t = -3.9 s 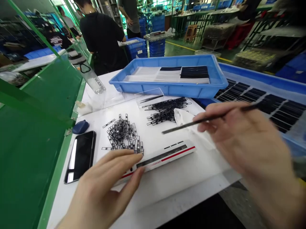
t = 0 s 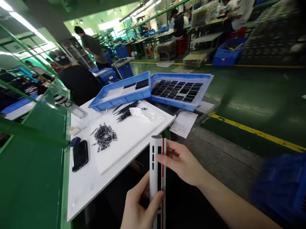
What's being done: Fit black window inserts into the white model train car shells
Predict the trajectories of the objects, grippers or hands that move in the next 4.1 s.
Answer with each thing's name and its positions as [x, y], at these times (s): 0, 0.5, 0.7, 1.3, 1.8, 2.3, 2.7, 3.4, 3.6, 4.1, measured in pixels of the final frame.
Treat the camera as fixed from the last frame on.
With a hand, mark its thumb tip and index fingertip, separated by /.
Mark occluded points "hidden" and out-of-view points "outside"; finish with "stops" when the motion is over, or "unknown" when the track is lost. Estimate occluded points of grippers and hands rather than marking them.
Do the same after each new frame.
white model train car shell: [157, 184] [150, 184] [144, 182] [124, 178] [107, 154] [106, 152] [110, 148] [105, 145] [106, 146] [97, 148]
long black window strip: [159, 178] [152, 185] [146, 177] [125, 179] [106, 156] [105, 153] [108, 145] [104, 145] [104, 146] [96, 149]
left hand: [164, 189]/[160, 172] [151, 177]/[147, 163] [147, 176]/[141, 164] [123, 161]/[125, 154] [97, 149]/[100, 140] [98, 144]/[99, 138] [105, 137]/[98, 129] [101, 139]/[92, 132] [101, 139]/[94, 133] [91, 142]/[86, 139]
right hand: [155, 155]/[155, 152] [143, 165]/[144, 162] [138, 166]/[139, 166] [124, 161]/[118, 165] [113, 160]/[106, 163] [111, 159]/[104, 158] [109, 149]/[107, 149] [110, 150]/[110, 155] [110, 150]/[112, 155] [111, 154]/[110, 158]

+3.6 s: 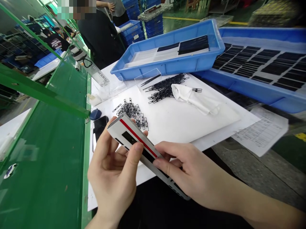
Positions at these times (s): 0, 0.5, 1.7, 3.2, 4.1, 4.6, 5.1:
white model train car shell: [148, 155] [133, 154] [143, 156] [165, 148] [168, 176] stops
long black window strip: [144, 153] [131, 157] [137, 153] [166, 135] [166, 157] [166, 157] [166, 160]
left hand: [142, 139]/[127, 122] [122, 142]/[112, 133] [126, 135]/[120, 126] [165, 161]/[158, 134] [164, 160]/[176, 145] [165, 161]/[175, 148] [165, 161]/[167, 146]
right hand: [154, 161]/[157, 172] [154, 169]/[153, 177] [159, 175]/[148, 173] [162, 154]/[156, 154] [171, 167]/[179, 195] [174, 170]/[180, 194] [176, 176]/[190, 196]

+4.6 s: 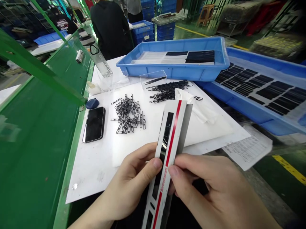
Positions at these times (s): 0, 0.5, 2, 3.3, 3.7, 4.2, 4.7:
white model train car shell: [164, 172] [163, 174] [165, 182] [164, 170] [159, 159] [161, 161] [132, 145]
long black window strip: [162, 155] [162, 158] [160, 172] [161, 152] [150, 143] [149, 137] [116, 142]
left hand: [160, 159]/[171, 148] [160, 159]/[165, 144] [157, 155]/[162, 141] [170, 163]/[168, 139] [160, 151]/[153, 133] [165, 155]/[154, 131] [158, 159]/[139, 133]
right hand: [169, 168]/[170, 193] [169, 175]/[180, 196] [162, 167]/[153, 160] [166, 156]/[160, 158] [164, 164]/[156, 160] [166, 165]/[160, 161] [165, 181]/[157, 176]

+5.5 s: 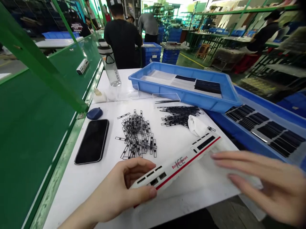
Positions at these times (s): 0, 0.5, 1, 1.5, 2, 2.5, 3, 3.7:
white model train car shell: [176, 167] [174, 164] [166, 160] [176, 155] [175, 152] [176, 153] [175, 153] [195, 130]
small black window frame: hidden [146, 143] [155, 149] [157, 171] [158, 171] [156, 172] [155, 170] [157, 169]
left hand: [162, 192]/[158, 170] [153, 190]/[154, 165] [152, 183]/[155, 157] [152, 196]/[156, 157] [153, 195]/[157, 157] [154, 190]/[158, 158] [155, 171]/[158, 158] [152, 177]/[153, 159]
right hand: [227, 171]/[214, 164] [146, 146]/[145, 147] [161, 143]/[154, 146] [167, 168]/[166, 169] [169, 171]/[166, 165] [168, 170]/[163, 166] [165, 168]/[163, 173] [156, 172]/[163, 159]

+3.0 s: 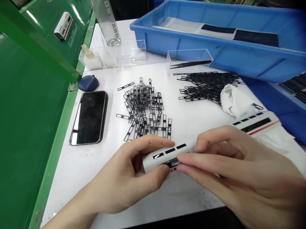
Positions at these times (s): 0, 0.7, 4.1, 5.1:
white model train car shell: [210, 141] [302, 99] [217, 159] [225, 162]
small black window frame: [172, 163] [182, 172] [188, 173] [193, 173]
short dark window pane: hidden hidden [276, 173] [244, 148]
left hand: [173, 165]/[176, 146] [169, 176]/[178, 156] [176, 177]/[177, 155] [180, 172]/[189, 153]
right hand: [188, 162]/[184, 166] [182, 178]/[199, 157] [280, 179]/[259, 172] [236, 166]/[229, 127]

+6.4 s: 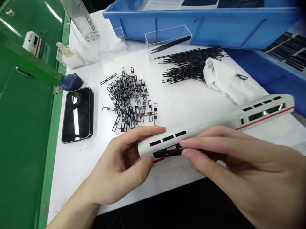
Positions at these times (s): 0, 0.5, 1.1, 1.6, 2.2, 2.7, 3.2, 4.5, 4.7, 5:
white model train car shell: [215, 126] [214, 128] [298, 83] [286, 51] [243, 25] [203, 41] [211, 2] hidden outside outside
short dark window pane: [170, 153] [171, 146] [175, 155] [171, 152] [158, 145] [159, 147] [160, 143] [158, 136] [157, 137] [154, 133]
left hand: [159, 154]/[166, 132] [164, 151]/[166, 132] [161, 161]/[155, 129] [164, 158]/[164, 132] [158, 149]/[156, 126] [160, 151]/[157, 128] [162, 157]/[154, 127] [162, 158]/[144, 118] stops
right hand: [181, 148]/[180, 144] [177, 142]/[193, 143] [164, 159]/[173, 130] [167, 152]/[167, 140] [163, 129]/[162, 130] [158, 136]/[151, 129] [160, 139]/[149, 121] [157, 148]/[142, 135] [156, 148]/[141, 136] [152, 156]/[138, 132]

